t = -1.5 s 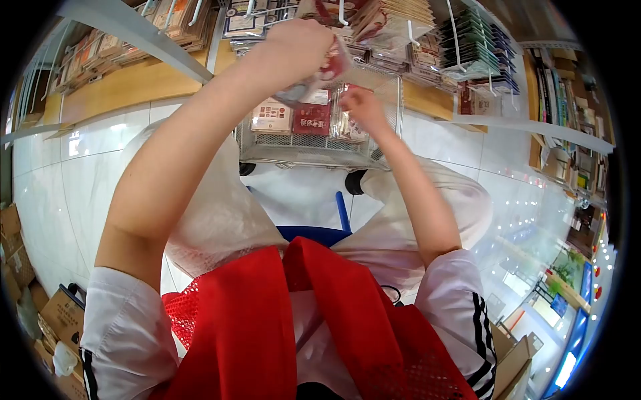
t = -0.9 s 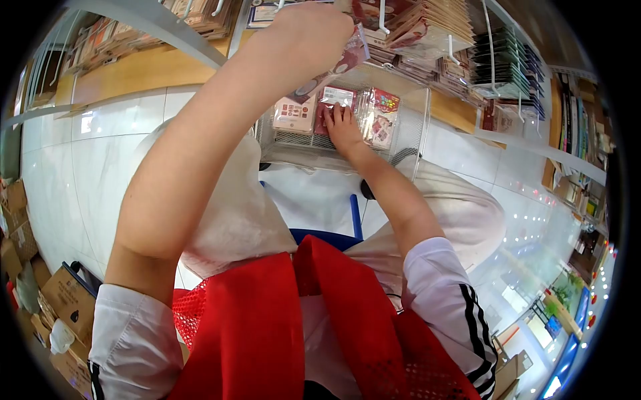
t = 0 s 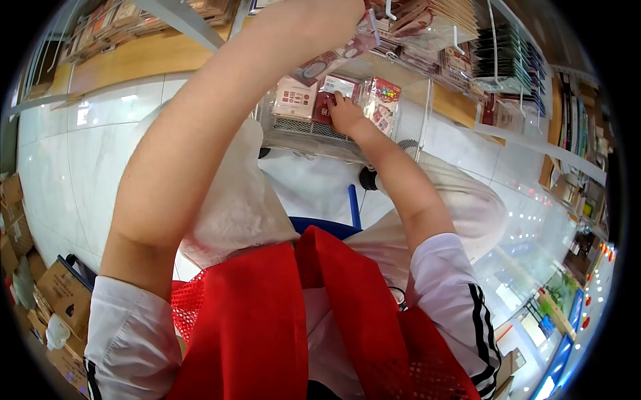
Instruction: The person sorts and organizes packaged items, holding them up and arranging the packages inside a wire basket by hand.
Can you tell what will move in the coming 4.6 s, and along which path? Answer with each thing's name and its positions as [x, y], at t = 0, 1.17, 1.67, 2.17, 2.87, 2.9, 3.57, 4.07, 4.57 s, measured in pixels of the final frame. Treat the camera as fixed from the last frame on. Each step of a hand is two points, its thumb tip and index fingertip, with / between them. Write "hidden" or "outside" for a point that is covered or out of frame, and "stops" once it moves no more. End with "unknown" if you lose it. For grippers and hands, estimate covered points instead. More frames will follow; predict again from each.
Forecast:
red packet with blue round charm: [343, 52] [337, 98] [338, 98] [337, 96] [364, 105] [364, 105] [364, 105] [364, 105] hidden
red packet with tassel charm: hidden hidden hidden outside outside outside [386, 69] [428, 85] [340, 100]
left hand: [337, 7]/[330, 10] [330, 26]/[327, 14] [332, 31]/[328, 18] [337, 33]/[332, 24] outside outside [380, 18]/[376, 21] [412, 84]/[414, 75] [386, 75]/[373, 57]
right hand: [334, 116]/[333, 104] [354, 105]/[355, 105] [340, 114]/[335, 95] [326, 121]/[330, 93] [391, 67]/[383, 63] [391, 64]/[383, 62] [409, 73]/[414, 73] [436, 73]/[425, 77] [359, 107]/[360, 96]

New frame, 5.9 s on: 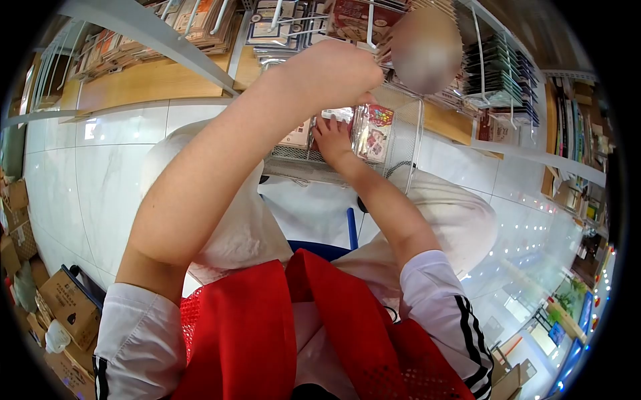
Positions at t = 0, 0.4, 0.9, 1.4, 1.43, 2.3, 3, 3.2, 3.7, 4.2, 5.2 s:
red packet with beige oval charm: hidden hidden hidden hidden hidden [357, 23] [374, 23] [375, 21] [357, 71] [419, 104] [330, 124]
left hand: [364, 100]/[355, 84] [365, 101]/[354, 84] [366, 102]/[356, 85] [363, 102]/[359, 86] [363, 103]/[359, 86] [362, 98]/[354, 82] [357, 27]/[357, 17] [349, 4]/outside [345, 26]/[346, 22] [391, 43]/[376, 42] outside
right hand: [321, 141]/[315, 128] [313, 135]/[312, 123] [320, 140]/[313, 126] [318, 138]/[315, 124] [318, 138]/[315, 124] [326, 152]/[312, 131] [336, 147]/[339, 129] [358, 122]/[361, 96] [413, 91]/[425, 71] [435, 97]/[422, 95] [341, 129]/[347, 127]

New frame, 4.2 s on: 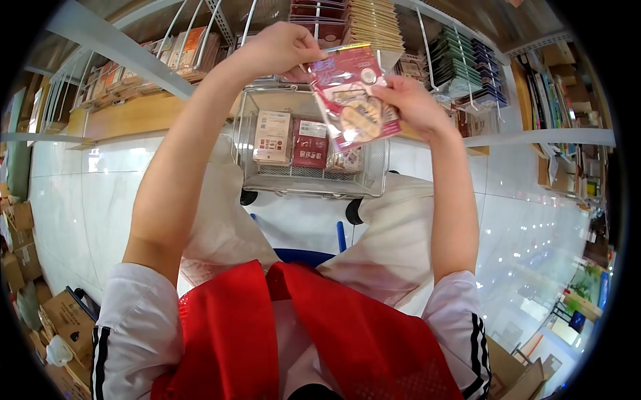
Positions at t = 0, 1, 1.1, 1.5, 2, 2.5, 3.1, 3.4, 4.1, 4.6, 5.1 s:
red packet with beige oval charm: [353, 97] [309, 142] [308, 142] [308, 140] [307, 140] [308, 141] [305, 141] [305, 141] [305, 141] [305, 141] hidden
red packet with rectangular charm: hidden hidden hidden hidden hidden [318, 39] [320, 36] [316, 42] [347, 84] [321, 111] [309, 145]
left hand: [321, 54]/[311, 57] [291, 22]/[276, 23] [292, 23]/[278, 24] [305, 23]/[294, 22] [306, 21]/[295, 20] [295, 31]/[297, 22] [300, 24]/[302, 19] [300, 32]/[300, 31] [310, 34]/[309, 49] [308, 100]/[317, 105] [300, 141]/[297, 142]
right hand: [370, 90]/[363, 92] [319, 145]/[325, 143] [318, 143]/[325, 138] [303, 153]/[303, 126] [304, 167]/[296, 135] [303, 167]/[297, 135] [307, 159]/[306, 135] [329, 141]/[328, 114] [365, 69]/[360, 81] [353, 119]/[335, 106] [360, 119]/[358, 100]

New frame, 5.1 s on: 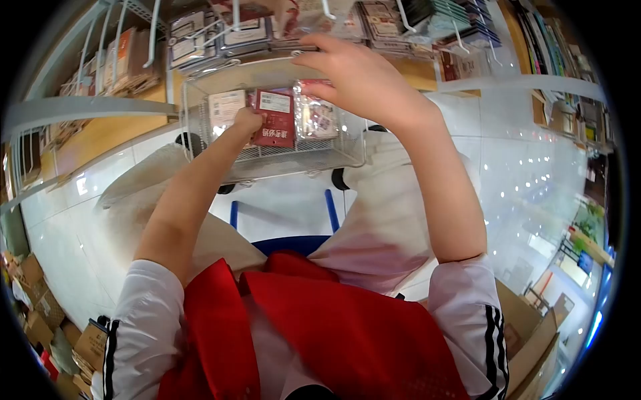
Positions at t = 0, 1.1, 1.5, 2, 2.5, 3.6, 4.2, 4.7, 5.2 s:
red packet with blue charm and tassel: hidden hidden hidden hidden outside outside [259, 53] [245, 47] [243, 44]
bunch of dark red packets: [240, 10] [240, 10] [240, 10] [240, 10] [240, 10] outside [252, 21] [227, 19] [225, 18]
left hand: [263, 115]/[261, 116] [274, 144]/[287, 105] [278, 127]/[289, 106] [274, 137]/[288, 107] [279, 145]/[288, 105] outside [230, 51]/[242, 15] [207, 30]/[211, 7] [205, 39]/[204, 32]
right hand: [312, 89]/[304, 64] [308, 84]/[304, 61] [307, 81]/[304, 57] [304, 85]/[301, 64] [298, 77]/[300, 64] outside [269, 22]/[267, 5] [265, 26]/[260, 12] [257, 29]/[246, 21]

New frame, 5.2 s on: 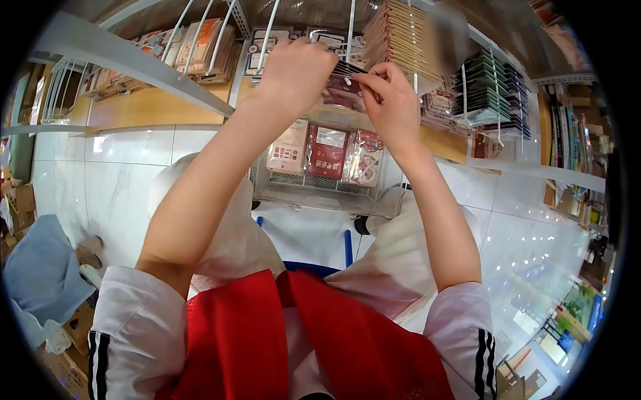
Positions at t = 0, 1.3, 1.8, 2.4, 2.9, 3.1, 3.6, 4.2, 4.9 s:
red packet with blue charm and tassel: [344, 93] [370, 88] [341, 168] [326, 151] [321, 149] [322, 150] [324, 150] [325, 151] [325, 159]
left hand: [318, 76]/[319, 70] [336, 47]/[330, 45] [320, 27]/[304, 28] [317, 46]/[306, 44] [326, 35]/[310, 37] [329, 36]/[313, 37] [331, 40]/[318, 39] [333, 42]/[319, 42] [332, 49]/[321, 43]
right hand: [364, 88]/[358, 78] [390, 82]/[388, 81] [365, 174]/[358, 170] [341, 165]/[336, 161] [331, 168]/[331, 167] [332, 168]/[340, 161] [314, 176]/[312, 143] [314, 177]/[311, 144] [323, 175]/[323, 144]

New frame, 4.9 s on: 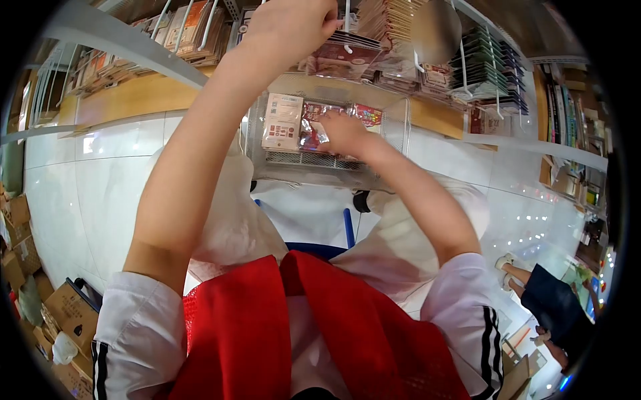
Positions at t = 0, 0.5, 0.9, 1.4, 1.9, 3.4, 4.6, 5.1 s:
red packet with yellow round charm: [340, 61] [345, 64] [346, 61] [344, 63] [350, 87] [374, 58] [324, 127] [326, 129]
left hand: [334, 17]/[321, 12] [326, 46]/[326, 36] [320, 44]/[326, 33] [322, 42]/[328, 31] [334, 44]/[325, 36] [354, 19]/[366, 41] [317, 127]/[307, 109] [316, 129]/[317, 106]
right hand: [323, 150]/[320, 119] [376, 66]/[377, 52] [372, 62]/[370, 49] [371, 63]/[376, 57] [379, 48]/[379, 50] [429, 86]/[412, 72] [421, 60]/[400, 54] [390, 72]/[374, 64]

